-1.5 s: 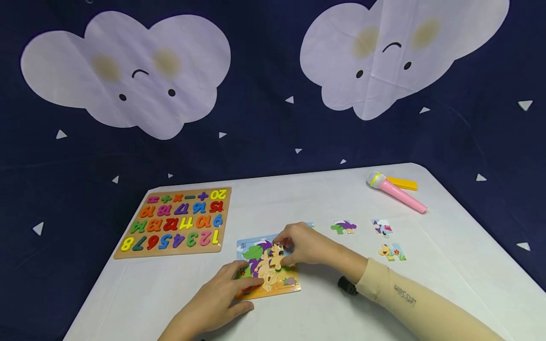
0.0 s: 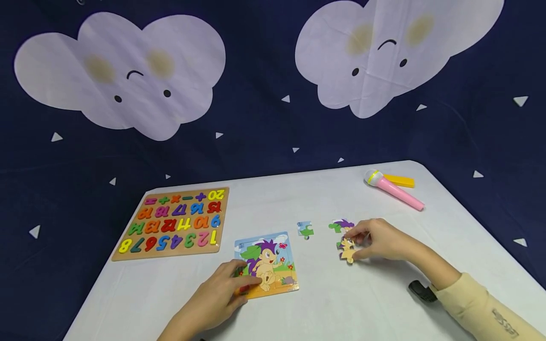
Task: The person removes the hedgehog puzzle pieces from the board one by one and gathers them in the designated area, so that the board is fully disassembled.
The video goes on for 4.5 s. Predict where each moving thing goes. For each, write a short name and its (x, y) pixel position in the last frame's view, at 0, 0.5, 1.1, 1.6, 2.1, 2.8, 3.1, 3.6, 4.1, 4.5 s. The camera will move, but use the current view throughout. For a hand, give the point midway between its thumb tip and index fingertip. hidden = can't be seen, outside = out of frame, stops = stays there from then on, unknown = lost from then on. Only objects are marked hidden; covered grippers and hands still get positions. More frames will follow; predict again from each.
left hand: (257, 293) (257, 294) (257, 294) (257, 293) (244, 269) stops
right hand: (349, 250) (352, 251) (351, 251) (352, 248) (329, 237) (280, 251) (265, 258) (251, 266) stops

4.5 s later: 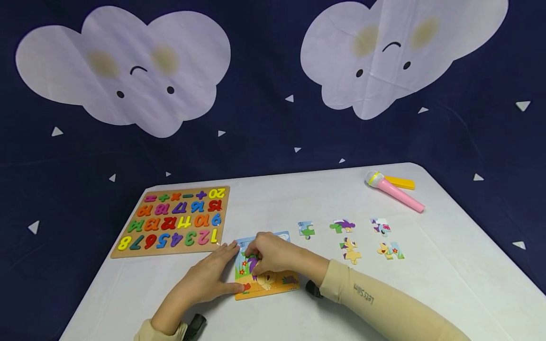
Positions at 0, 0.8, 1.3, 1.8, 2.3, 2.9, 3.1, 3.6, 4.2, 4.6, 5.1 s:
jigsaw piece with purple spines and red flower: (247, 267) (248, 266) (252, 262) (268, 253) (292, 248) (312, 251) (312, 253) (312, 253) (311, 253) hidden hidden
right hand: (249, 268) (247, 268) (252, 264) (268, 257) (295, 249) (313, 253) (313, 255) (313, 256) (309, 253) (294, 263) (284, 274)

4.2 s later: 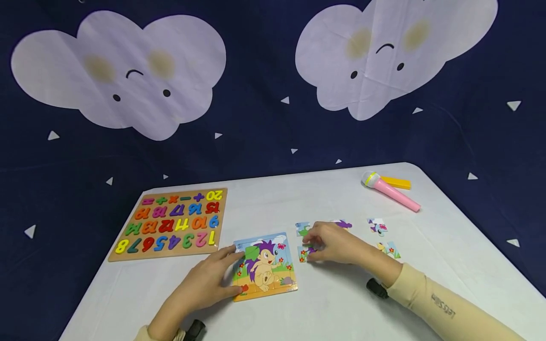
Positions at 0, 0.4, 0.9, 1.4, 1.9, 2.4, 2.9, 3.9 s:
corner jigsaw piece with grass and gray rock: (285, 279) (285, 279) (285, 279) (285, 279) (282, 276) (282, 276) (283, 276) (307, 266)
left hand: (246, 273) (258, 285) (260, 292) stops
right hand: (306, 254) (292, 263) (282, 275) (281, 276) (282, 277) (281, 278) (281, 277) (307, 266)

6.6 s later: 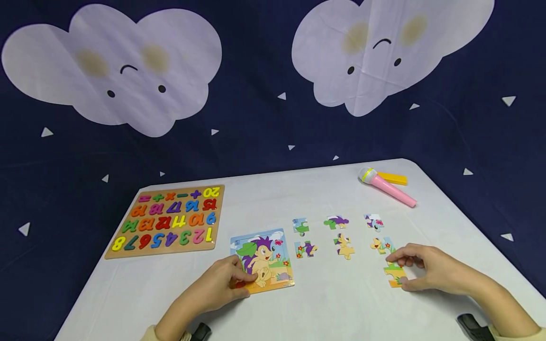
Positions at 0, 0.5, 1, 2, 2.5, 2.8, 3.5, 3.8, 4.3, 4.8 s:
right hand: (396, 275) (396, 275) (389, 265) (320, 254) (288, 258) (275, 263) (265, 269) (263, 271) (262, 275) (261, 278)

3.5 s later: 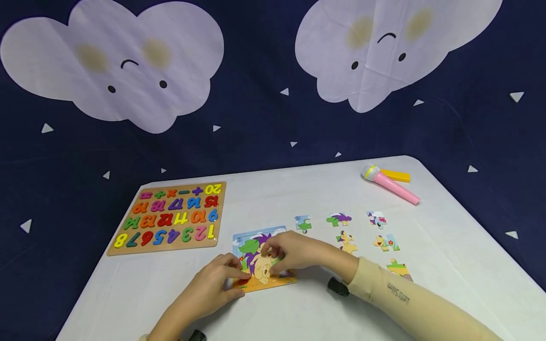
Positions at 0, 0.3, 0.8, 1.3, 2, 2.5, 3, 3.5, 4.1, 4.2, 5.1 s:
jigsaw piece with hedgehog belly and feet: (265, 274) (265, 274) (265, 274) (265, 274) (265, 273) (265, 273) (279, 267) (308, 258) (346, 266) (351, 267) (359, 273)
left hand: (249, 287) (249, 288) (250, 288) (250, 288) (248, 288) (247, 288) (247, 288) (244, 277) stops
right hand: (267, 266) (266, 268) (265, 272) (264, 275) (265, 279) (266, 277) (279, 270) (311, 259) (347, 269) (352, 270) (361, 276)

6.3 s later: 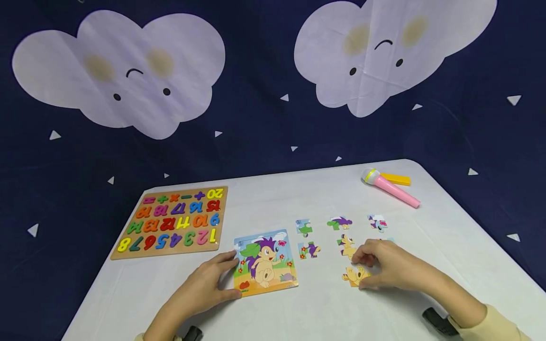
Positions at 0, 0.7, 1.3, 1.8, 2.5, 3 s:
right hand: (356, 276) (300, 261) (259, 272) (250, 280) stops

